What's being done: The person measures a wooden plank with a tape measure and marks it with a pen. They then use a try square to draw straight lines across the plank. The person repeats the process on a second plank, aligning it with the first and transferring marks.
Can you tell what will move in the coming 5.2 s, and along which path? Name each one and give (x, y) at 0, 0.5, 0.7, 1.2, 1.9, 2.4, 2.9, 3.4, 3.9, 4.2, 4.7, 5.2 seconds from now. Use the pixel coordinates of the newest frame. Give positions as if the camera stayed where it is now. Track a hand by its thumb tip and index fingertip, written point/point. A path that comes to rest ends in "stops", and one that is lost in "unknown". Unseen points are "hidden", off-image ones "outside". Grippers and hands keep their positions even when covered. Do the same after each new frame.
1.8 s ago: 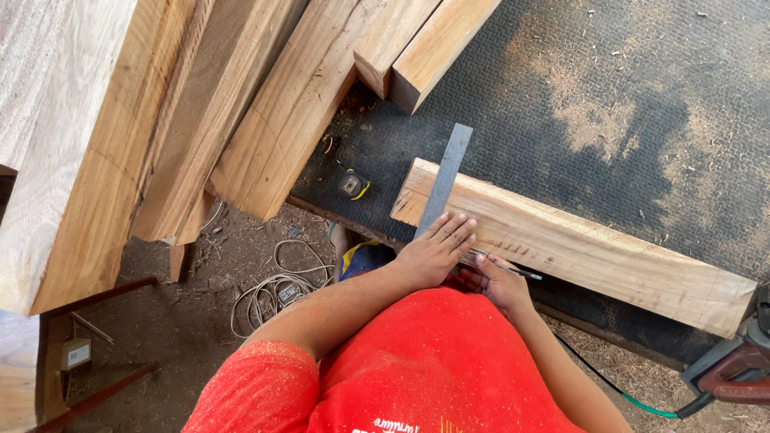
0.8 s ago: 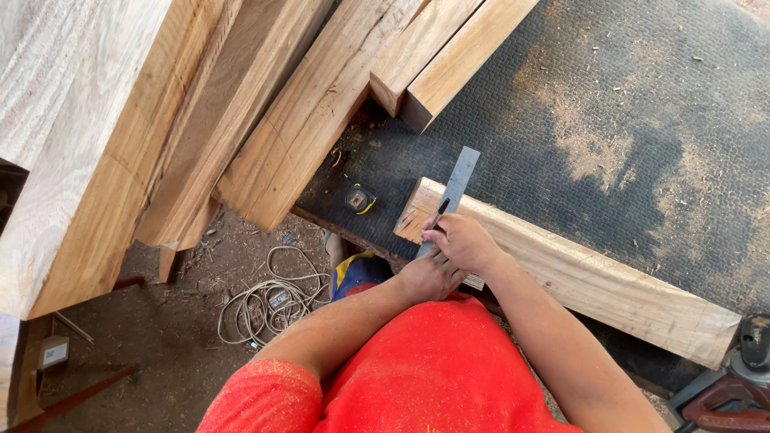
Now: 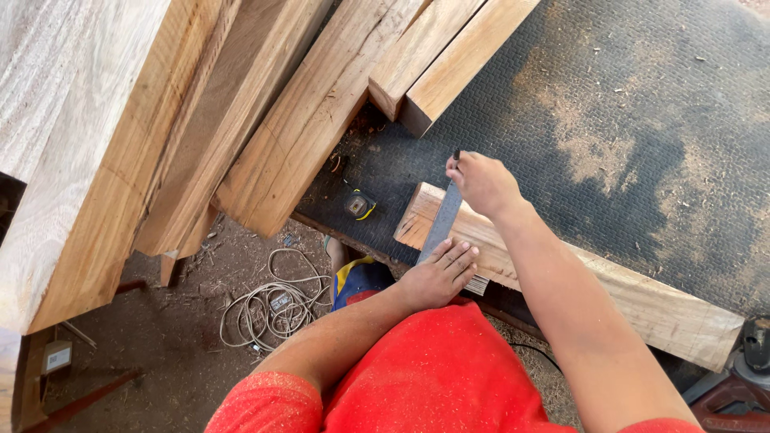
steel try square: (445, 214) (452, 215) (469, 221) (507, 224) (440, 238) (438, 244) stops
black and silver pen: (456, 160) (517, 287) (526, 311) (535, 317) (540, 324) (533, 330) (528, 328) (517, 315) (514, 312) (513, 310) (517, 313) (503, 309)
left hand: (461, 289)/(473, 265) (469, 298)/(480, 272) (477, 298)/(490, 276) (486, 245)/(500, 240) (435, 241)/(443, 230) (434, 249)/(443, 234) (434, 246)/(445, 235) (435, 247)/(440, 236) stops
right hand: (448, 172)/(452, 171) (497, 273)/(503, 261) (499, 301)/(511, 295) (515, 307)/(519, 298) (523, 313)/(528, 302) (519, 314)/(525, 306) (512, 312)/(518, 303) (502, 302)/(507, 291) (499, 300)/(505, 289) (498, 299)/(504, 289) (504, 296)/(504, 288) (489, 285)/(492, 275)

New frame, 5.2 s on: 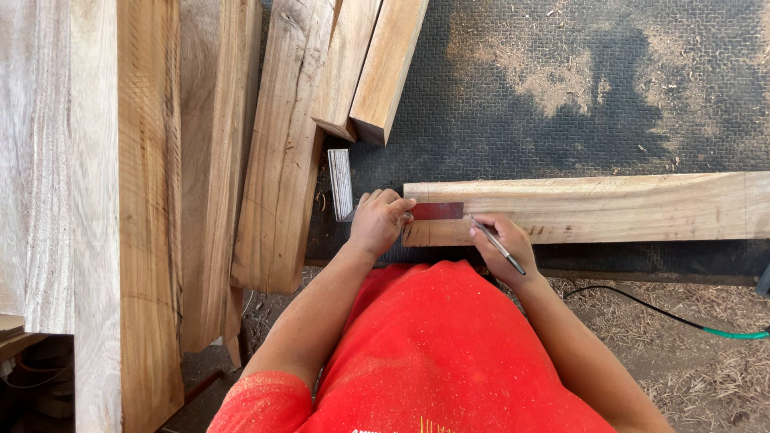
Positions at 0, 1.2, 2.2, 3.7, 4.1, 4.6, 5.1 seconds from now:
steel try square: (414, 210) (413, 212) (461, 203) (465, 204) stops
black and silver pen: (498, 247) (490, 243) (503, 274) (504, 271) (506, 270) (504, 263) (478, 206)
left hand: (408, 215)/(412, 204) (408, 217)/(411, 206) (461, 217)/(446, 195) (432, 280)/(454, 236) (433, 280)/(454, 236) (435, 276)/(452, 234) (441, 270)/(452, 231)
right hand: (476, 230)/(478, 219) (466, 226)/(472, 224) (464, 267)/(463, 266) (473, 261)/(465, 257) (473, 260)/(465, 256) (485, 257)/(481, 253) (461, 198)/(466, 190)

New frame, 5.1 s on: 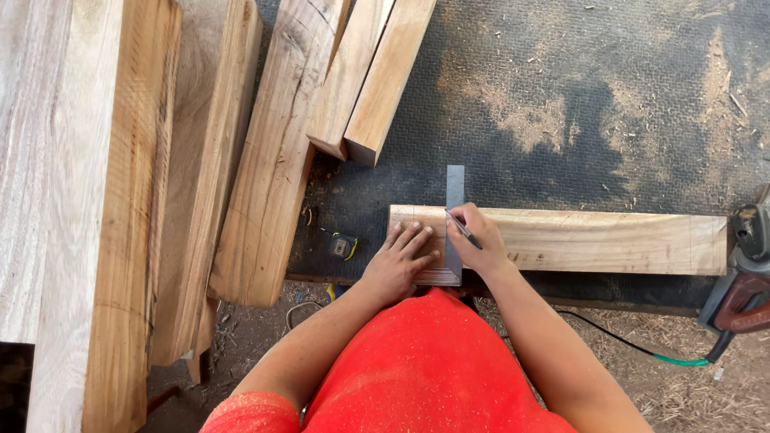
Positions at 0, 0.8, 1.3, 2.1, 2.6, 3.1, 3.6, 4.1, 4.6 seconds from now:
steel try square: (454, 229) (455, 216) (456, 221) (421, 227) (406, 222) stops
black and silver pen: (464, 231) (456, 257) (477, 201) (480, 208) (462, 227) stops
left hand: (424, 290)/(437, 253) (419, 279)/(437, 248) (419, 277)/(437, 248) (416, 241)/(417, 216) (399, 229)/(399, 214) stops
right hand: (449, 222)/(454, 215) (447, 259)/(452, 255) (465, 180)/(469, 176) (461, 207)/(462, 195) (453, 224)/(456, 214) stops

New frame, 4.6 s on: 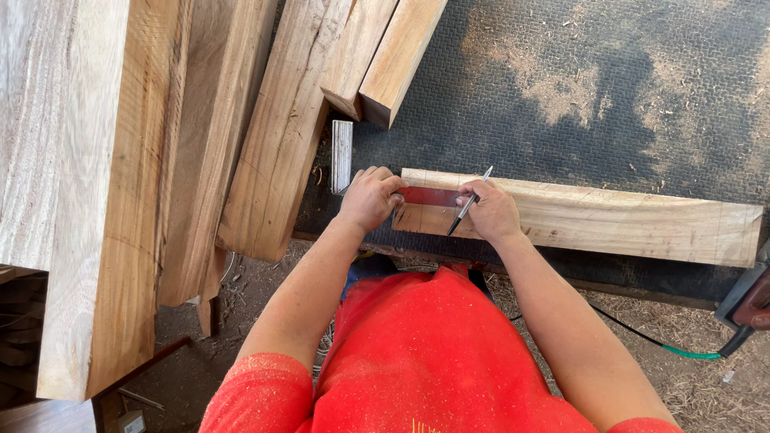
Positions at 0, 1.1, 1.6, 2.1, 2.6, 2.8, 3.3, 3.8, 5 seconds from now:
black and silver pen: (469, 202) (468, 202) (467, 203) (475, 219) (484, 227) (489, 228) stops
right hand: (458, 198)/(462, 193) (457, 198)/(462, 194) (456, 199)/(461, 195) (466, 209)/(471, 200) (470, 216)/(473, 209) (474, 213)/(472, 207) (469, 216)/(463, 208) (466, 221)/(466, 213) (465, 222)/(463, 214)

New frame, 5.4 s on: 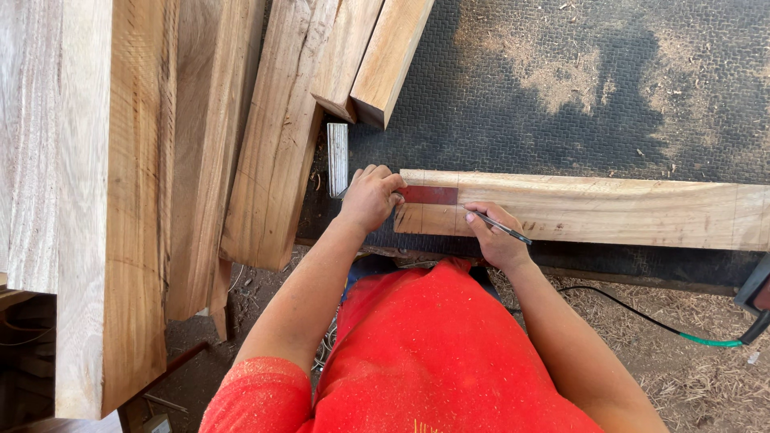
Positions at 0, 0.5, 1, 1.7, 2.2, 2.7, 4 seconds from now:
steel try square: (407, 194) (407, 194) (406, 194) (406, 193) (405, 193) (429, 183) (439, 191)
black and silver pen: (498, 225) (481, 225) (460, 225) (458, 226) (483, 211) (503, 269) (536, 270)
right hand: (470, 216)/(468, 209) (455, 214)/(452, 211) (436, 213)/(443, 210) (435, 213)/(442, 210) (448, 209)/(451, 210) (468, 262)/(452, 263) (502, 249)/(493, 247)

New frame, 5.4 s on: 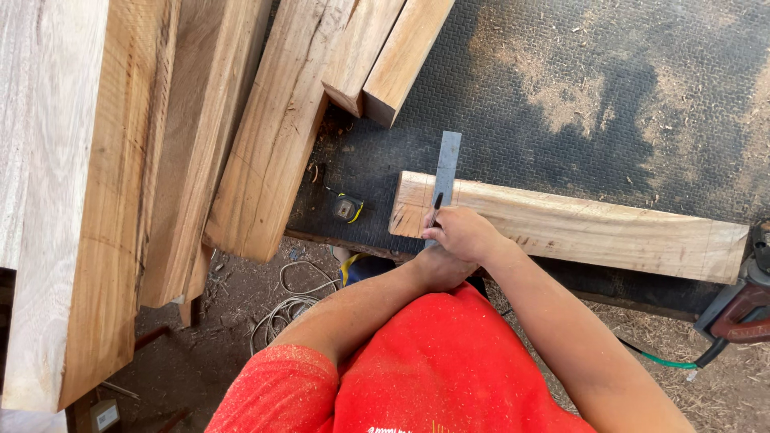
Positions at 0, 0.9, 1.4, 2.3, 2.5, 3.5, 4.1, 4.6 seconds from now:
steel try square: (444, 190) (442, 201) (391, 176) (385, 164) stops
black and silver pen: (437, 206) (447, 152) (585, 296) (746, 312) (762, 280) hidden hidden (624, 303)
light wooden plank with dark streaks: (568, 230) (568, 230) (568, 230) (587, 241) (592, 245) (555, 263) (550, 267) (547, 271)
left hand: (467, 267)/(479, 258) (475, 272)/(491, 255) (400, 255)/(417, 247) (409, 206)/(388, 183) (404, 191)/(390, 181) (413, 216)/(381, 192) (192, 110)/(95, 67) (357, 213)/(343, 177)
right hand: (424, 232)/(430, 231) (436, 162)/(440, 154) (570, 273)/(572, 264) (736, 293)/(759, 291) (748, 266)/outside unknown

